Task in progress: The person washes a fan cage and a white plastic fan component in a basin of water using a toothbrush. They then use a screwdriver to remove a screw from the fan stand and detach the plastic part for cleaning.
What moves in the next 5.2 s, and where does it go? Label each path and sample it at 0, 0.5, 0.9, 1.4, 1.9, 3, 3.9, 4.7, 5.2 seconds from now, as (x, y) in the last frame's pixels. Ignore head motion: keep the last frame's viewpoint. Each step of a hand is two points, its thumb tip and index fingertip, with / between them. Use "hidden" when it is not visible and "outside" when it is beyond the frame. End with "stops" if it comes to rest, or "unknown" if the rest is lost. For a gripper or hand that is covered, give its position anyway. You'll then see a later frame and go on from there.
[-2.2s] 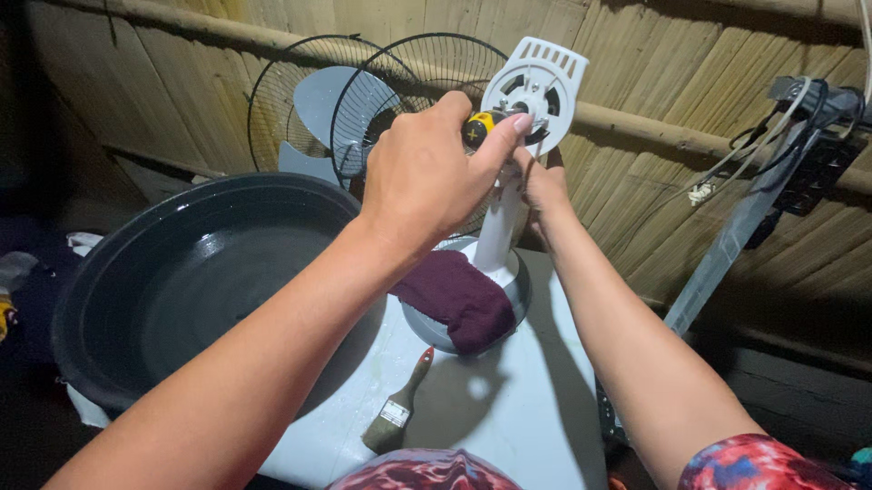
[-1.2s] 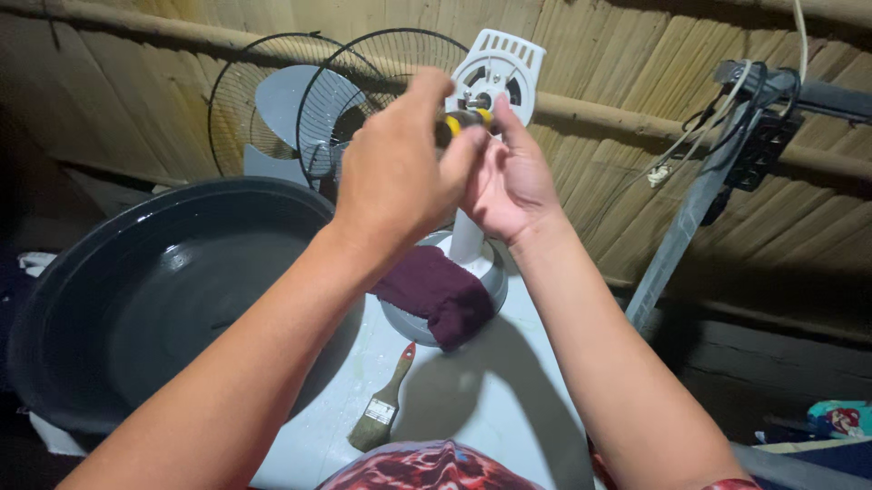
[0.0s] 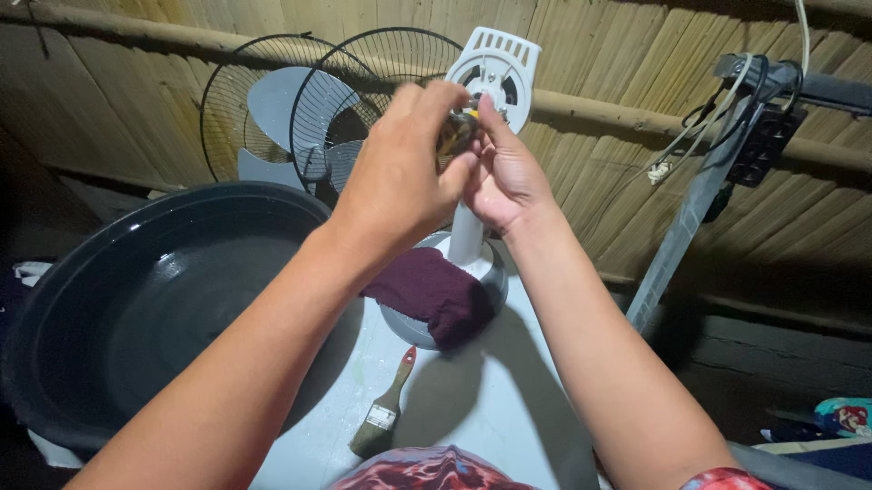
yellow and black screwdriver: (461, 125) (451, 94) (444, 84) (444, 87) (441, 86) (454, 66) (427, 71) (421, 90) (429, 87)
left hand: (470, 159)/(455, 102) (449, 111)/(439, 76) (442, 99)/(431, 68) (442, 102)/(430, 70) (439, 101)/(428, 69) (445, 78)/(440, 47) (431, 63)/(390, 16) (433, 99)/(388, 38) (427, 82)/(397, 35)
right hand: (489, 103)/(464, 110) (483, 73)/(459, 81) (491, 98)/(489, 115) (506, 115)/(537, 111) (507, 114)/(537, 110) (511, 116)/(535, 115) (509, 115)/(537, 113) (447, 71)/(403, 88) (462, 67)/(426, 89)

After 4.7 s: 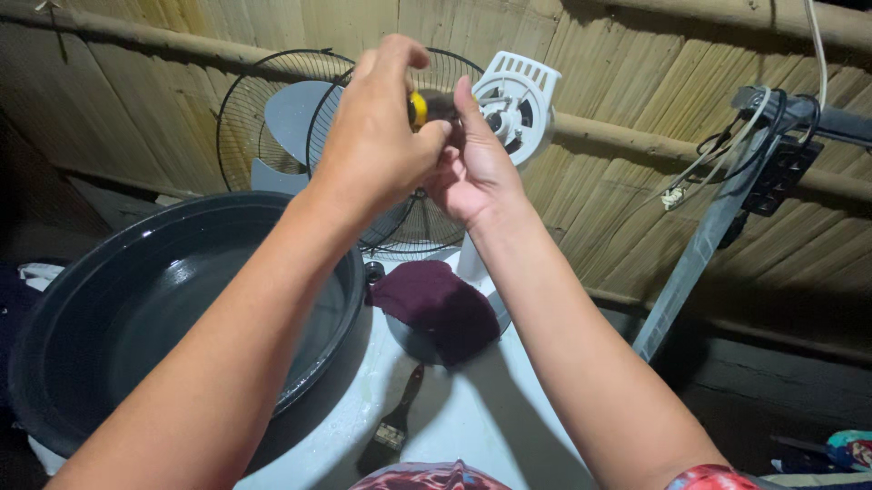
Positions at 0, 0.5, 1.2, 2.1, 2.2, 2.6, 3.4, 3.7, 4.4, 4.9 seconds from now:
yellow and black screwdriver: (440, 108) (447, 105) (445, 86) (449, 95) (442, 96) (443, 101) (429, 100) (403, 130) (421, 146) (426, 151)
left hand: (453, 117)/(413, 59) (448, 101)/(421, 56) (453, 112)/(423, 50) (444, 76)/(411, 41) (440, 78)/(398, 47) (439, 86)/(402, 55) (427, 105)/(414, 72) (405, 134)/(391, 110) (425, 158)/(418, 131) (428, 142)/(404, 136)
right hand: (464, 90)/(421, 104) (479, 86)/(443, 106) (472, 72)/(440, 86) (474, 74)/(432, 91) (471, 81)/(444, 88) (465, 90)/(445, 95) (460, 95)/(445, 102) (446, 125)/(420, 119) (453, 138)/(429, 135) (453, 145)/(434, 142)

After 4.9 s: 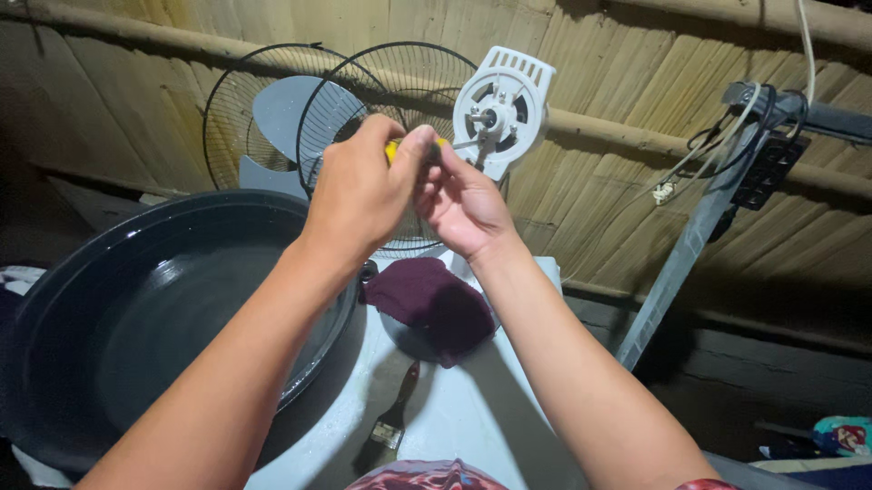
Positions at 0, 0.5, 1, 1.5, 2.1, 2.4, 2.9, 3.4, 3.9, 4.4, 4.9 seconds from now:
yellow and black screwdriver: (425, 150) (422, 161) (426, 150) (416, 169) (408, 186) (409, 279) (426, 361) (418, 351) stops
white plastic fan motor cover: (501, 106) (501, 106) (501, 106) (501, 106) (501, 106) (501, 106) (501, 106) (501, 106) (500, 119) (497, 119) (476, 113)
left hand: (427, 140)/(402, 134) (428, 169)/(399, 120) (422, 146)/(395, 126) (424, 163)/(393, 138) (414, 193)/(402, 184) (425, 307)/(413, 290) (424, 374)/(422, 359) (445, 206)/(435, 213) (469, 102)/(467, 121) (465, 106)/(465, 115) (445, 99)/(449, 111)
right hand: (451, 142)/(432, 140) (448, 125)/(427, 149) (456, 141)/(433, 152) (443, 150)/(419, 158) (433, 173)/(420, 180) (432, 268)/(420, 275) (448, 357)/(438, 363) (518, 249)/(513, 257) (546, 144)/(540, 149) (543, 148)/(545, 151) (527, 147)/(532, 151)

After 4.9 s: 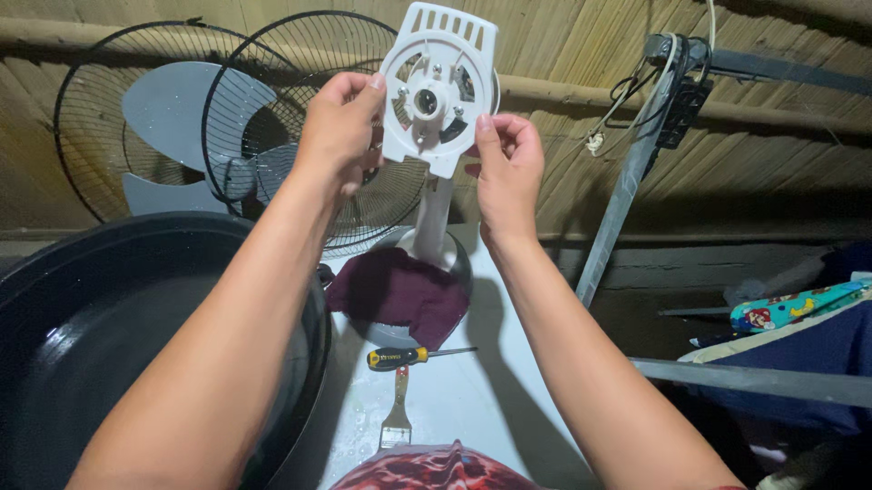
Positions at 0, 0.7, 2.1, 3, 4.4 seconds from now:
white plastic fan motor cover: (436, 90) (441, 256) (506, 308) (507, 362) (547, 371)
left hand: (379, 76)/(384, 90) (400, 269)/(394, 269) (482, 304)/(458, 320) (477, 345)/(463, 358) (518, 351)/(504, 349)
right hand: (483, 120)/(487, 123) (489, 256)/(488, 249) (504, 325)/(531, 287) (559, 343)/(521, 335) (546, 377)/(537, 340)

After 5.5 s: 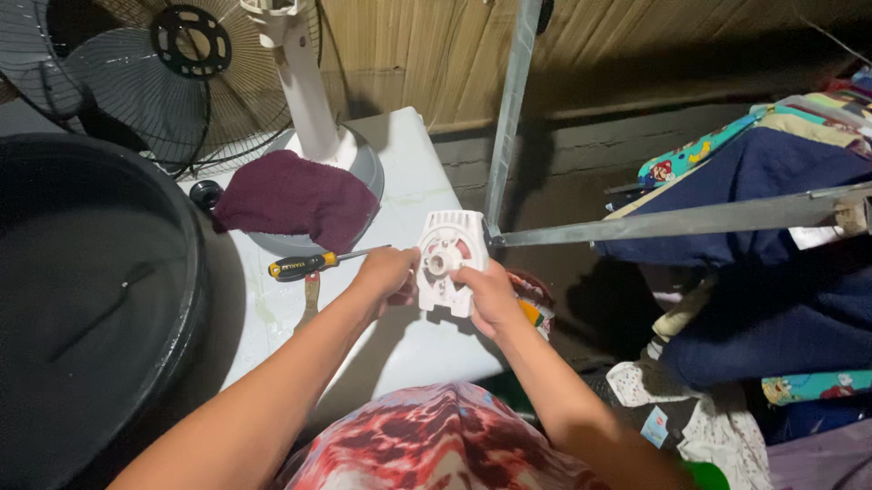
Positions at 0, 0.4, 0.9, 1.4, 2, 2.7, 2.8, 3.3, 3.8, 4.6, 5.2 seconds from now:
white plastic fan motor cover: (451, 261) (455, 250) (449, 242) (452, 270) (464, 281) (455, 270) (453, 270) (439, 245) (462, 264) (454, 265) (451, 267)
left hand: (418, 255)/(413, 268) (424, 258)/(424, 239) (409, 246)/(412, 266) (380, 253)/(376, 259) (422, 262)/(414, 266) (440, 257)/(431, 252) (437, 256)/(433, 255) (423, 247)/(413, 252) (399, 266)/(397, 270) (437, 263)/(439, 249) (446, 270)/(445, 263)
right hand: (454, 274)/(445, 247) (465, 259)/(453, 229) (455, 259)/(444, 229) (460, 274)/(453, 249) (470, 287)/(464, 264) (451, 280)/(446, 261) (448, 280)/(441, 263) (438, 261)/(432, 255) (462, 270)/(455, 253) (455, 283)/(443, 255) (452, 287)/(436, 268)

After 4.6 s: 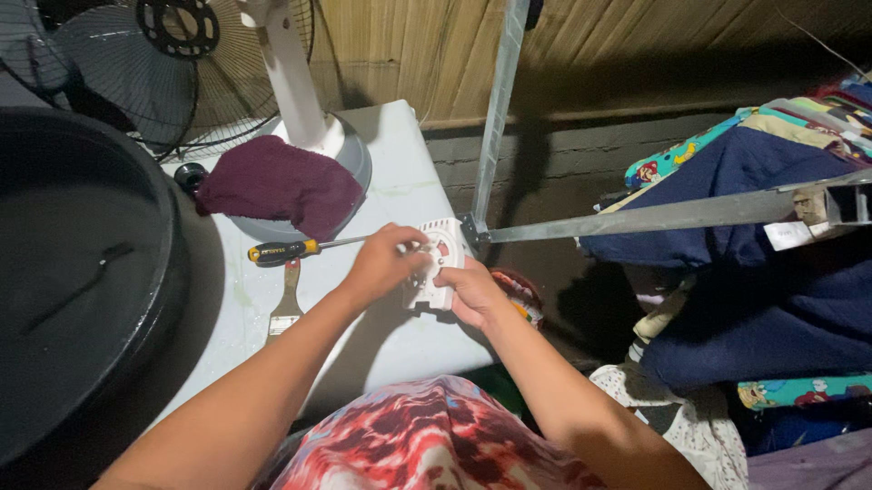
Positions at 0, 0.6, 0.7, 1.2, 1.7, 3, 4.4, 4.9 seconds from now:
white plastic fan motor cover: (439, 263) (435, 264) (437, 268) (439, 263) (443, 253) (437, 231) (211, 254) (49, 273)
dark toothbrush: (80, 289) (80, 289) (80, 289) (80, 289) (80, 289) (80, 289) hidden (0, 327)
left hand: (420, 259)/(423, 246) (429, 267)/(428, 260) (430, 270)/(427, 265) (430, 269)/(435, 256) (390, 281)/(388, 280) (393, 274)/(378, 277) (127, 238)/(178, 243) (36, 336)/(35, 329)
right hand: (438, 281)/(428, 252) (435, 284)/(420, 265) (433, 286)/(420, 265) (437, 281)/(424, 257) (447, 267)/(440, 236) (439, 260)/(435, 234) (225, 232)/(217, 226) (69, 225)/(44, 246)

